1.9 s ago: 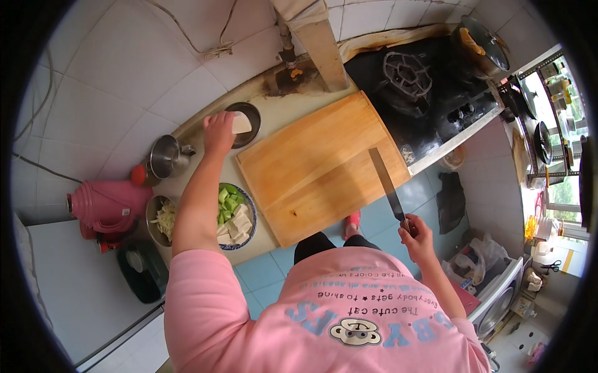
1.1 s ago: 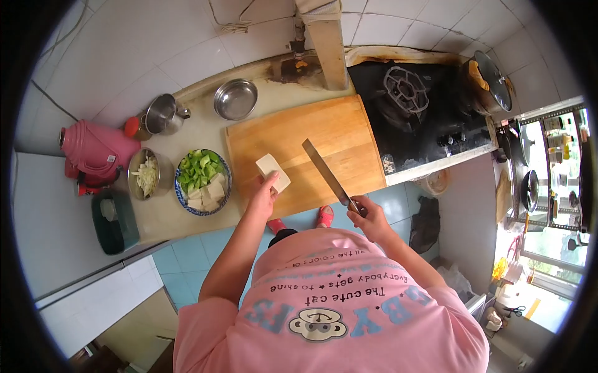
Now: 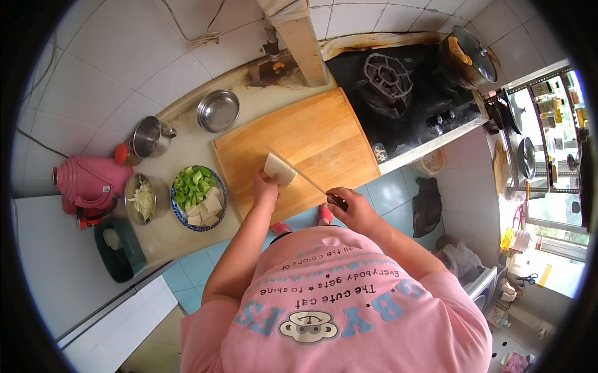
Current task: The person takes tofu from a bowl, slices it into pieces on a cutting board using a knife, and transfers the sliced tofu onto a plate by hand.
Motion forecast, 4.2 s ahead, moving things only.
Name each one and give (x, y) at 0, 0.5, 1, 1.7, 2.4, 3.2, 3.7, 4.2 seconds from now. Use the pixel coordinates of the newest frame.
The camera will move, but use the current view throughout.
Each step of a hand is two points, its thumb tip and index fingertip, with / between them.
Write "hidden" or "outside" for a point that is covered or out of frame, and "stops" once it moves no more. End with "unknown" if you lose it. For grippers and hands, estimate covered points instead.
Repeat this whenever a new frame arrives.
steel cleaver: (306, 180) (318, 164) (319, 167) (308, 170) (313, 168) (301, 178) stops
white tofu block: (279, 170) (286, 174) (267, 188) (264, 188) (268, 184) (279, 172) stops
left hand: (278, 174)/(266, 169) (289, 173)/(286, 155) (269, 202)/(271, 191) (260, 212)/(262, 197) (264, 204)/(270, 191) (277, 188)/(280, 171) stops
right hand: (330, 207)/(329, 195) (338, 196)/(339, 187) (340, 198)/(341, 188) (332, 200)/(332, 191) (336, 198)/(336, 189) (328, 202)/(328, 190) (326, 200)/(325, 190) (325, 198)/(324, 189)

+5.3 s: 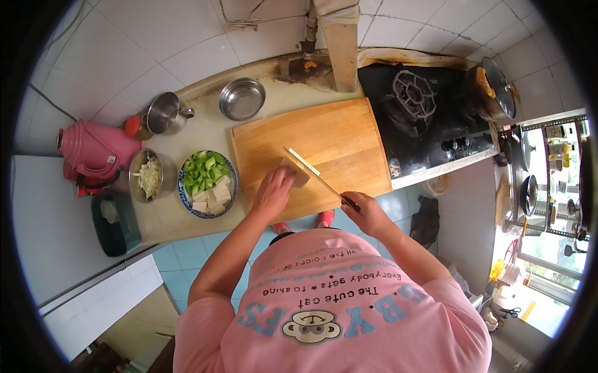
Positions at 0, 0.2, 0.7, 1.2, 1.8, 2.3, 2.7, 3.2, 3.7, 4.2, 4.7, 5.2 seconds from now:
steel cleaver: (318, 177) (316, 179) (313, 183) (312, 183) (312, 182) (331, 175) (333, 187) (324, 206) (322, 207) (348, 196) (364, 193) (378, 193)
white tofu block: (298, 172) (296, 172) (295, 174) (296, 174) (293, 176) (290, 171) (290, 171) (290, 171) (290, 171) (290, 171) (298, 176) (297, 130)
rectangular tofu slab: hidden hidden hidden hidden hidden hidden (305, 167) (299, 189) (288, 186) (266, 165) stops
rectangular tofu slab: hidden hidden hidden hidden hidden hidden (302, 183) (295, 207) (295, 208) (329, 191) (347, 187) (359, 187)
left hand: (288, 189)/(293, 175) (287, 191)/(292, 176) (286, 190)/(291, 177) (286, 191)/(291, 176) (283, 191)/(290, 176) (282, 181)/(266, 164) (284, 161)/(272, 141) (299, 195)/(301, 173) (287, 187)/(289, 178) (265, 163)/(260, 155) (291, 182)/(303, 174) (296, 142)/(298, 122)
right hand: (344, 207)/(343, 197) (342, 209)/(342, 198) (339, 211)/(339, 202) (338, 211)/(337, 200) (334, 206)/(334, 199) (349, 203)/(351, 190) (359, 214)/(355, 201) (351, 229)/(348, 219) (351, 230)/(348, 220) (377, 228)/(376, 218) (390, 228)/(390, 218) (401, 228)/(401, 218)

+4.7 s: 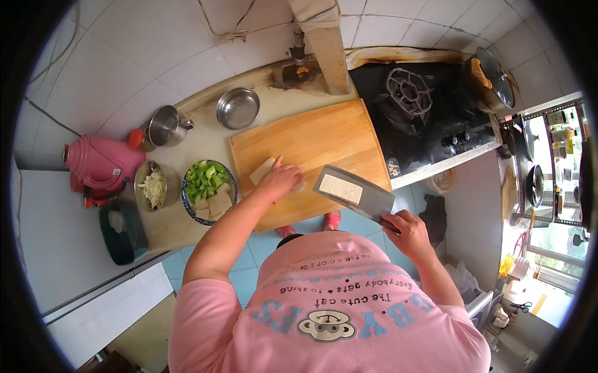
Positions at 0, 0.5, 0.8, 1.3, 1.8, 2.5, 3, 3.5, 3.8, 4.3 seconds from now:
steel cleaver: (359, 194) (373, 194) (368, 193) (324, 210) (296, 223) (328, 214) (328, 211) (331, 212) (334, 209) (337, 204)
white tofu block: (294, 181) (292, 136) (287, 137) stops
rectangular tofu slab: (263, 172) (263, 172) (263, 172) (263, 172) (263, 172) (263, 172) (263, 172) (269, 170) (271, 169) (276, 176)
rectangular tofu slab: (341, 189) (353, 189) (345, 190) (302, 211) (276, 222) (266, 171) (267, 170) (268, 168) (270, 167) (275, 174)
left hand: (289, 186)/(301, 178) (292, 147)/(294, 128) (335, 188)/(337, 163) (301, 218)/(301, 197) (275, 230)/(275, 214) (269, 173)/(264, 164) (269, 172)/(263, 163) (267, 171)/(257, 153) (268, 177)/(259, 156) (278, 183)/(270, 174)
right hand: (386, 228)/(386, 218) (398, 228)/(398, 218) (394, 219)/(392, 209) (352, 229)/(348, 220) (320, 246)/(316, 236) (356, 243)/(355, 234) (358, 240)/(356, 230) (360, 242)/(359, 232) (361, 240)/(361, 230) (364, 236)/(364, 225)

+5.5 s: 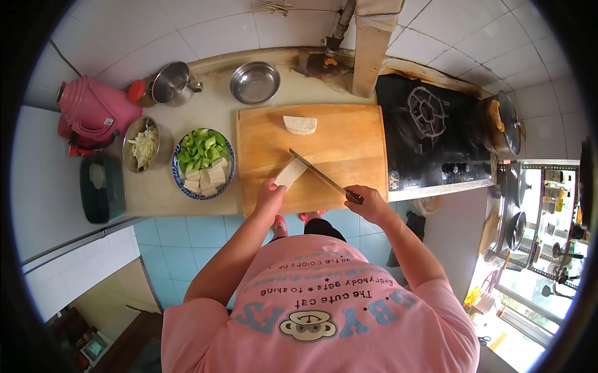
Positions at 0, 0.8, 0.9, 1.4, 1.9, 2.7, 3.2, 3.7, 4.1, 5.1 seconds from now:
steel cleaver: (322, 176) (324, 186) (322, 185) (321, 183) (322, 183) (317, 184) (316, 190) (313, 187) (272, 185) (220, 208)
bunch of tofu slices: hidden hidden hidden (302, 163) (302, 162) (300, 167) (301, 173) (302, 173) (249, 171) (199, 185)
left hand: (285, 186)/(275, 178) (291, 183)/(298, 172) (292, 180)/(300, 170) (293, 179)/(301, 167) (288, 182)/(299, 170) (288, 183)/(295, 173) (284, 187)/(293, 174) (283, 188)/(292, 177) (205, 184)/(200, 174) (199, 194)/(194, 187)
right hand: (347, 203)/(346, 191) (345, 212)/(346, 199) (345, 213)/(345, 200) (344, 210)/(343, 197) (343, 210)/(342, 197) (339, 210)/(338, 197) (341, 220)/(340, 206) (337, 214)/(337, 201) (311, 213)/(304, 197) (257, 225)/(247, 219)

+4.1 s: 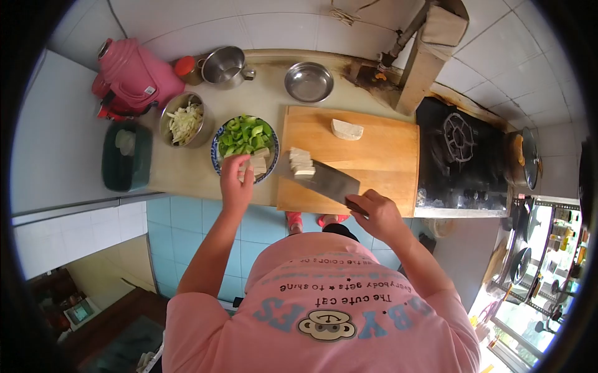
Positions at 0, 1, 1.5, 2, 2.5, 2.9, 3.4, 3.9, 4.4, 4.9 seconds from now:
steel cleaver: (323, 180) (264, 195) (314, 200) (356, 190) (352, 196) (350, 194) (353, 197) (346, 197) stops
bunch of tofu slices: (302, 163) (239, 169) (240, 167) stops
left hand: (252, 169)/(249, 157) (238, 179)/(235, 171) (239, 180)/(237, 161) (274, 192)/(280, 175) (323, 187)/(331, 179) (324, 187)/(332, 179) (320, 191)/(328, 182) (319, 191)/(326, 183) stops
right hand: (356, 212)/(352, 196) (299, 216)/(291, 209) (344, 239)/(343, 226) (370, 228)/(374, 217) (370, 225)/(371, 212) (367, 223)/(369, 211) (371, 226)/(371, 213) (363, 225)/(363, 214) (366, 231)/(367, 218) (362, 228)/(362, 216)

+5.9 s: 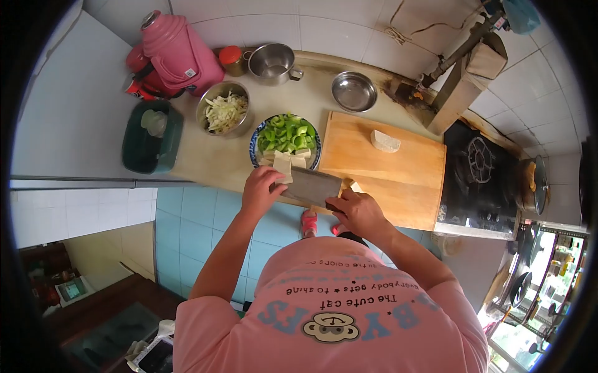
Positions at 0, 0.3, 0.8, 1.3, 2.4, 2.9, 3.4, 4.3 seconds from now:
steel cleaver: (311, 186) (296, 183) (298, 186) (367, 186) (379, 211) (378, 211) (371, 202) (325, 179)
rectangular tofu slab: (353, 186) (353, 186) (353, 186) (353, 186) (359, 189) (361, 189) (354, 177) (265, 160)
rectangular tofu slab: (353, 186) (353, 186) (353, 186) hidden (356, 187) (358, 187) (349, 176) (265, 160)
bunch of tofu slices: (282, 168) (267, 166) (263, 159) (264, 160) (265, 161) (265, 161) (265, 161) hidden
left hand: (284, 188)/(282, 177) (272, 181)/(269, 171) (267, 169)/(261, 159) (269, 175)/(260, 161) (350, 187)/(345, 185) (351, 187)/(347, 186) (341, 179)/(336, 175) (264, 158)/(258, 155)
right hand: (335, 211)/(331, 202) (324, 203)/(317, 196) (336, 208)/(327, 199) (387, 231)/(391, 216) (394, 243)/(397, 231) (392, 241)/(394, 230) (389, 236)/(390, 223) (353, 213)/(352, 198)

